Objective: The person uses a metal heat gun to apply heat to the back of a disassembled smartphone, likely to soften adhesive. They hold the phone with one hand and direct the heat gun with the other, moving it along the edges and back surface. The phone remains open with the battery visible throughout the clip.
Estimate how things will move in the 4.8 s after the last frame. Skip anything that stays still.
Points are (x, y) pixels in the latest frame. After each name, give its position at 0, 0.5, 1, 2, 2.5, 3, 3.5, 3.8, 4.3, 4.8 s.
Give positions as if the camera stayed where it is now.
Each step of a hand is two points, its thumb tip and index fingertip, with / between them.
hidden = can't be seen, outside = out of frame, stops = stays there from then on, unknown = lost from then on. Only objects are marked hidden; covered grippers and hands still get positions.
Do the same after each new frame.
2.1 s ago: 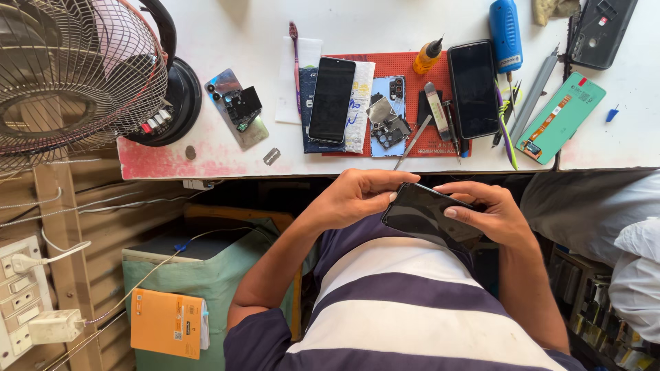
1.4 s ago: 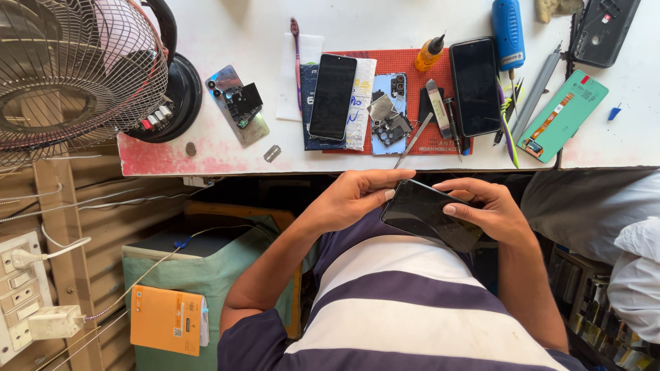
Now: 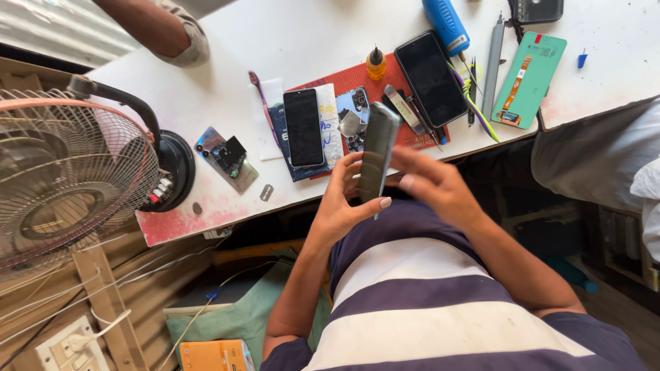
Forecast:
black smartphone with white-labelled battery: (377, 155) (358, 144) (359, 143) (369, 182) (368, 184) (373, 184) (366, 183) (363, 180) (360, 180) (346, 185)
left hand: (388, 203)/(367, 155) (386, 177)/(354, 144) (392, 178)/(357, 144) (381, 186)/(336, 145) (383, 190)/(340, 147) (389, 194)/(346, 146) (377, 190)/(334, 147) (373, 188)/(332, 145) (366, 185)/(330, 143) (351, 182)/(326, 136)
right hand: (404, 180)/(392, 147) (395, 199)/(381, 164) (399, 194)/(389, 160) (404, 220)/(387, 192) (402, 222)/(386, 193) (404, 219)/(388, 190) (404, 229)/(383, 195) (399, 226)/(382, 190) (399, 218)/(382, 185) (414, 210)/(397, 179)

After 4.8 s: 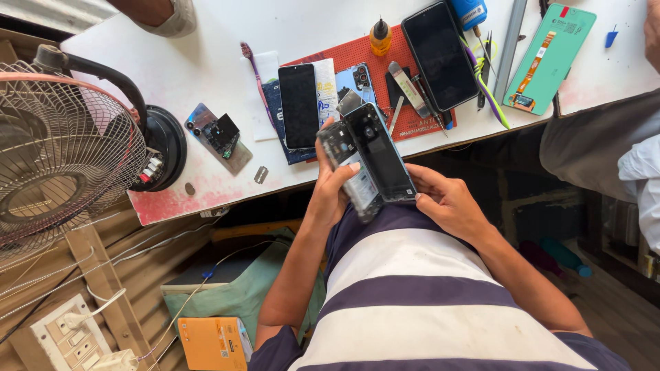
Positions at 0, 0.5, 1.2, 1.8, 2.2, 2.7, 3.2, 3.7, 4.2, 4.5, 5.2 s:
black smartphone with white-labelled battery: (349, 171) (343, 166) (350, 171) (354, 171) (363, 174) (327, 183) (297, 189) (285, 207) (291, 209) (317, 195) (386, 162)
dark phone back cover: (379, 153) (392, 143) outside outside stops
grey metal pen-shaped tool: (511, 47) (511, 47) (511, 47) (511, 47) (511, 47) (511, 47) (511, 47) (489, 56) (525, 23) (556, 48) (599, 95)
left hand: (354, 169)/(328, 118) (338, 161)/(330, 119) (344, 166)/(342, 121) (303, 143)/(364, 132) (346, 151)/(375, 137) (322, 165)/(330, 151) (278, 172)/(295, 157) (238, 194)/(283, 173) (246, 194)/(291, 176) (274, 172)/(324, 162) (346, 121)/(407, 127)
right hand: (420, 198)/(403, 166) (430, 185)/(415, 156) outside (489, 84)/(497, 52) (419, 144)/(415, 121) (412, 139)/(409, 120) (446, 127)/(445, 113) (494, 37)/(507, 11) (554, 8)/outside (600, 21)/(599, 2) (520, 131)/(521, 121)

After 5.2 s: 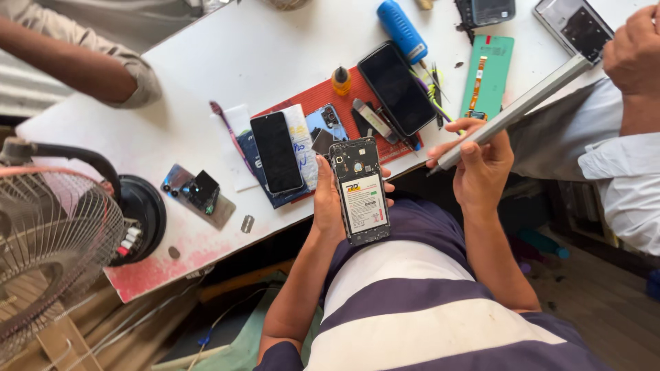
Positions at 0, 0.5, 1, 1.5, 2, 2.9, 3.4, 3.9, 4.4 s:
black smartphone with white-labelled battery: (360, 191) (368, 183) (380, 194) (379, 202) (380, 202) (379, 195) (378, 196) (375, 195) (368, 194)
grey metal pen-shaped tool: (513, 111) (495, 89) (496, 136) (478, 183) (471, 185) (476, 182) (472, 181) (467, 182) (506, 163)
left hand: (316, 160)/(372, 156) (328, 146)/(384, 151) (336, 157)/(374, 129) (337, 170)/(378, 143) (342, 172)/(379, 145) (352, 174)/(374, 140) (349, 175)/(373, 140) (343, 174)/(369, 140) (341, 162)/(384, 158)
right hand: (467, 145)/(466, 135) (479, 129)/(469, 107) (458, 156)/(465, 134) (434, 189)/(461, 166) (432, 189)/(459, 168) (433, 186)/(460, 168) (432, 186)/(460, 169) (430, 185)/(457, 167) (472, 167)/(500, 152)

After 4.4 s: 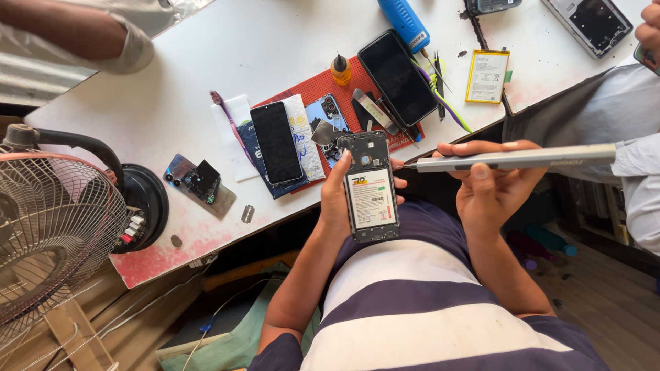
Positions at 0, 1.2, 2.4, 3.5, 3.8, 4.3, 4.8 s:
black smartphone with white-labelled battery: (369, 187) (365, 182) (392, 181) (356, 184) (376, 177) (383, 185) (384, 187)
grey metal pen-shaped tool: (513, 159) (505, 155) (431, 169) outside (521, 105) (503, 163) (491, 159)
left hand: (342, 153)/(387, 150) (340, 145)/(384, 149) (383, 143)/(420, 161) (325, 151)/(374, 154) (343, 139)/(398, 147) (351, 146)/(407, 152) (355, 151)/(407, 156)
right hand: (478, 161)/(508, 146) (484, 160)/(502, 143) (422, 170)/(410, 161) (547, 2)/outside (508, 104)/(513, 87) (460, 156)/(487, 143) (449, 154)/(473, 135)

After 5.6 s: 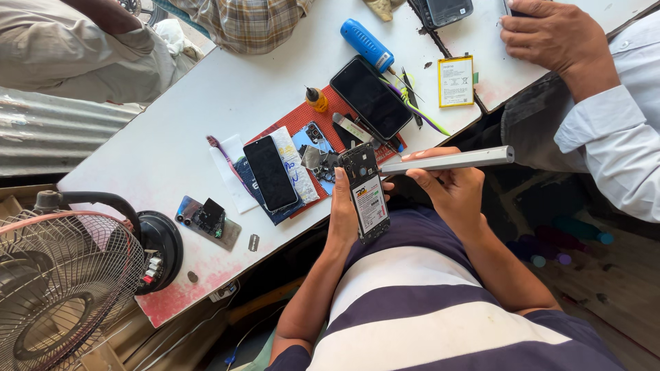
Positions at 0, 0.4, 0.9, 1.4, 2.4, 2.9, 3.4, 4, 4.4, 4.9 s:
black smartphone with white-labelled battery: (365, 193) (365, 194) (363, 195) (363, 196) (359, 193) (364, 191) (375, 192) (357, 202) (369, 204) (377, 203)
grey metal pen-shaped tool: (448, 162) (446, 168) (444, 177) (445, 175) (473, 155) (488, 139) (423, 169) outside (503, 76) (467, 149)
left hand: (337, 173)/(378, 171) (335, 174)/(378, 174) (332, 175)/(379, 175) (332, 175)/(379, 176) (329, 166)/(369, 159) (336, 163)/(381, 160) (363, 160)/(393, 159) (324, 177)/(367, 171) (327, 176)/(361, 150) (332, 173)/(372, 148)
right hand: (411, 170)/(420, 157) (412, 176)/(418, 162) (415, 189)/(416, 168) (417, 187)/(418, 168) (445, 166)/(448, 153) (460, 145)/(455, 145) (417, 172)/(396, 160) outside (489, 78)/(487, 67) (428, 159)/(438, 141)

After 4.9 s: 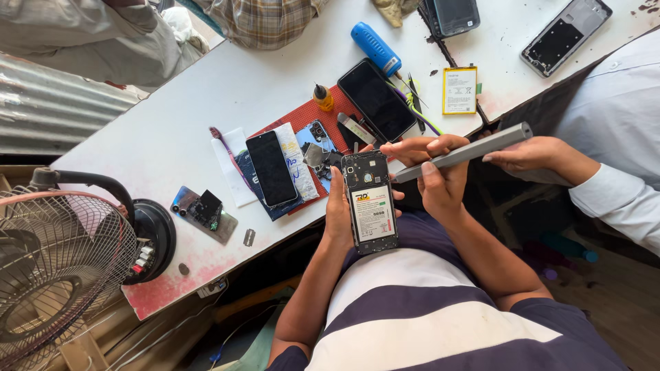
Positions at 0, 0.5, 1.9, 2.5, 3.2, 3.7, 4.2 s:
grey metal pen-shaped tool: (462, 154) (456, 163) (444, 169) (445, 170) (459, 165) (472, 153) (486, 143)
left hand: (329, 169)/(369, 149) (331, 172)/(369, 149) (323, 171)/(357, 149) (324, 172)/(357, 149) (325, 172)/(357, 150) (322, 169)/(355, 145) (325, 167)/(373, 158)
right hand: (424, 161)/(436, 144) (417, 167)/(426, 154) (405, 177)/(406, 163) (407, 177)/(407, 164) (420, 173)/(421, 161) (448, 158)/(438, 152) (455, 151)/(448, 155)

